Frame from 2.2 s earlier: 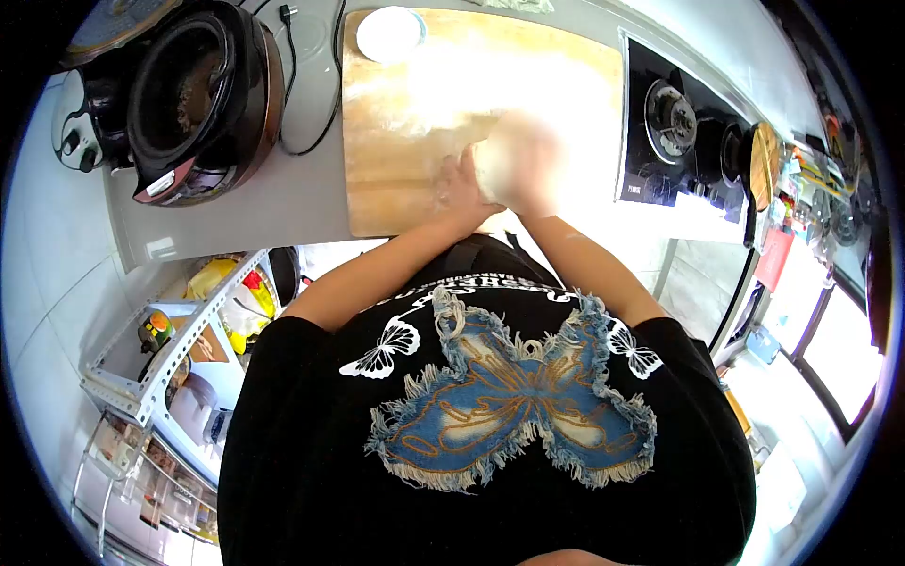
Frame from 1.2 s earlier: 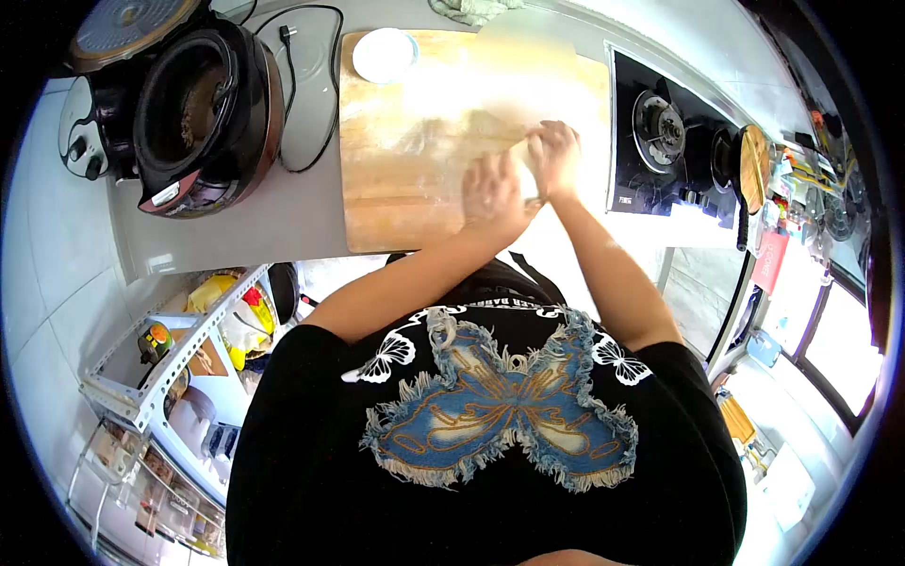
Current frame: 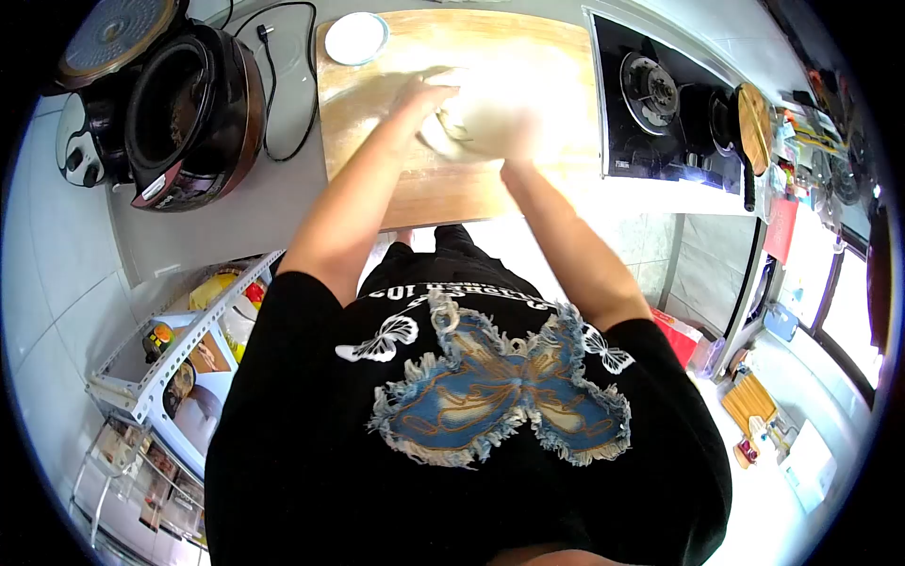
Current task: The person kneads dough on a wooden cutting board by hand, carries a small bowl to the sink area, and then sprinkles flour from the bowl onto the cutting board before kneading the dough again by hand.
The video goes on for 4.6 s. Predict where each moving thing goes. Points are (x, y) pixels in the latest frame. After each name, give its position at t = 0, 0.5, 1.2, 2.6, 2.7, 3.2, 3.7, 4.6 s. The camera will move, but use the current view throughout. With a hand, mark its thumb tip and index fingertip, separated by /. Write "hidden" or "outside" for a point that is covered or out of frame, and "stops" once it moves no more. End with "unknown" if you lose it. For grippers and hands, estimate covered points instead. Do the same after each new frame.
ball of white dough: (464, 122) (483, 172) (445, 127) (419, 120) (439, 122) (435, 138) (429, 108) (485, 166)
left hand: (462, 93)/(434, 76) (493, 194)/(487, 154) (434, 109)/(413, 90) (428, 109)/(412, 107) (458, 145)/(432, 123) (461, 168)/(405, 139) (431, 106)/(393, 98) (504, 201)/(490, 140)
right hand: (512, 109)/(511, 106) (504, 140)/(497, 141) (448, 68)/(451, 69) (397, 58)/(397, 68) (417, 78)/(422, 83) (442, 117)/(431, 103) (407, 44)/(413, 46) (514, 150)/(507, 148)

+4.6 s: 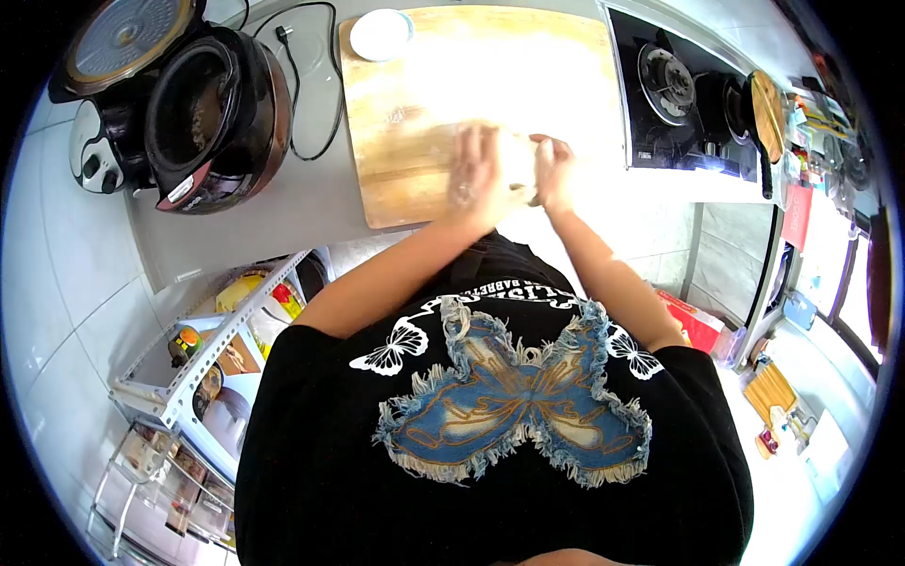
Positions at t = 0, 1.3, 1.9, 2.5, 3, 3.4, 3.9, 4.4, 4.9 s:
ball of white dough: (512, 164) (514, 125) (503, 103) (529, 119) (530, 101) (537, 80) (560, 127) (556, 76) (561, 81)
left hand: (532, 199)/(517, 138) (551, 137)/(525, 89) (510, 129)/(472, 94) (563, 138)/(553, 89) (527, 120)/(506, 74) (525, 63)/(512, 50) (563, 162)/(542, 102) (540, 72)/(524, 53) (553, 88)/(543, 48)
right hand: (539, 148)/(532, 145) (527, 81)/(519, 77) (509, 73)/(506, 66) (558, 78)/(554, 81) (550, 74)/(547, 67) (552, 23)/(545, 32) (587, 109)/(580, 99) (573, 34)/(576, 39) (585, 50)/(587, 57)

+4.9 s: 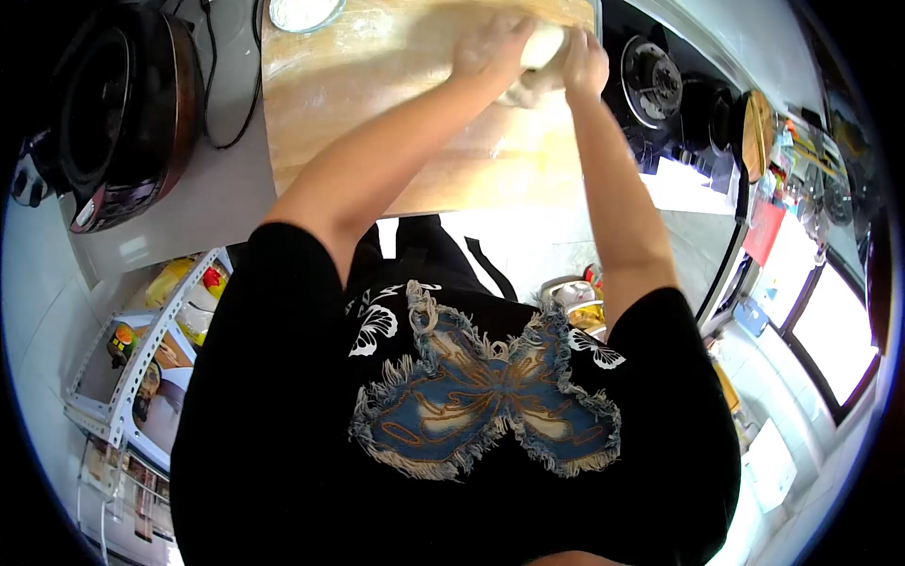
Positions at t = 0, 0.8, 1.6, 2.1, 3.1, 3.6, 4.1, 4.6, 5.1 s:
ball of white dough: (537, 59) (474, 130) (493, 141) (486, 125) (462, 111) (520, 147) (534, 144) (416, 71) (453, 108)
left hand: (526, 67)/(523, 21) (520, 169)/(541, 139) (523, 160)/(520, 129) (456, 135)/(423, 115) (344, 16)/outside (444, 63)/(424, 21) (357, 121)/(369, 85) outside/(382, 11) (479, 133)/(471, 106)
right hand: (572, 31)/(572, 38) (514, 128)/(528, 104) (549, 131)/(558, 114) (510, 124)/(544, 104) (489, 100)/(494, 87) (559, 158)/(563, 147) (575, 147)/(570, 140) (429, 117)/(404, 94) (485, 67)/(482, 58)

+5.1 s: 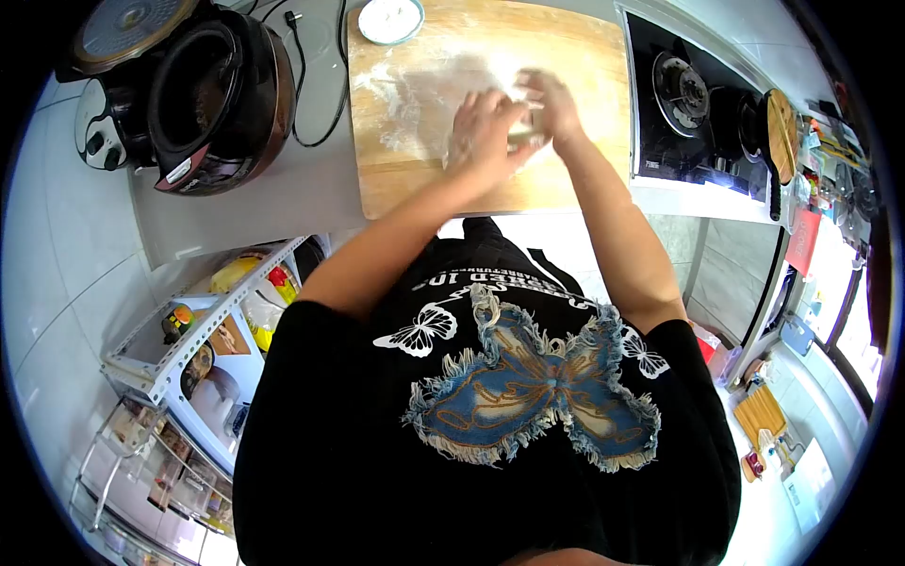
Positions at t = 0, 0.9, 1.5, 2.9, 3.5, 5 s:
ball of white dough: (506, 125) (464, 115) (473, 154) (470, 106) (471, 90) (467, 99)
left hand: (529, 144)/(521, 121) (449, 94)/(434, 72) (490, 176)/(454, 128) (475, 118)/(438, 100) (446, 105)/(407, 90) (454, 82)/(434, 69)
right hand: (530, 88)/(528, 81) (457, 52)/(461, 52) (491, 137)/(485, 122) (466, 77)/(466, 66) (498, 56)/(494, 47) (457, 38)/(464, 39)

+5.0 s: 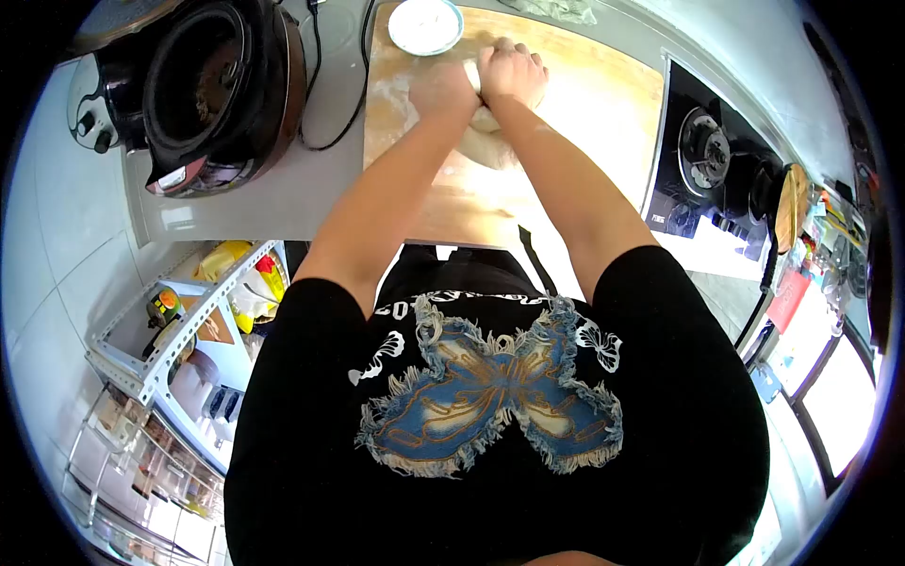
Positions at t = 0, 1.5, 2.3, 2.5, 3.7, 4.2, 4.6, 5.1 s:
ball of white dough: (488, 119) (558, 157) (519, 81) (559, 88) (543, 72) (502, 139) (488, 187) (461, 133)
left hand: (478, 98)/(459, 79) (572, 186)/(565, 129) (501, 64)/(492, 62) (524, 83)/(519, 71) (533, 69)/(485, 41) (501, 116)/(500, 74) (489, 212)/(471, 148) (460, 134)/(429, 111)
right hand: (491, 52)/(497, 52) (570, 123)/(568, 111) (510, 17)/(508, 29) (548, 31)/(543, 49) (575, 9)/(557, 11) (558, 109)/(556, 107) (509, 171)/(507, 158) (461, 82)/(466, 80)

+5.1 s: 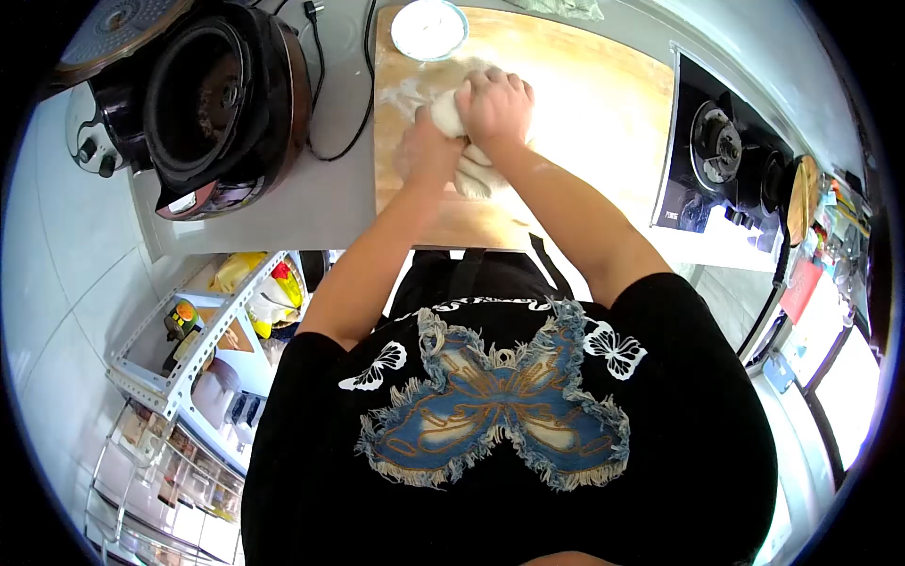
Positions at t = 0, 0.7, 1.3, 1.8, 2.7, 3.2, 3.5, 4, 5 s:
ball of white dough: (470, 139) (516, 176) (496, 125) (557, 155) (535, 94) (568, 141) (541, 183) (527, 114) (540, 117)
left hand: (468, 139)/(436, 117) (530, 206)/(494, 147) (497, 125)/(461, 98) (570, 187)/(548, 125) (526, 100)/(505, 81) (575, 157)/(584, 135) (562, 207)/(515, 155) (528, 122)/(490, 80) (542, 127)/(511, 88)
right hand: (466, 87)/(472, 84) (527, 144)/(524, 137) (504, 69)/(507, 65) (559, 115)/(554, 106) (531, 47)/(536, 39) (602, 94)/(585, 96) (570, 160)/(564, 146) (539, 63)/(543, 63) (554, 73)/(555, 66)

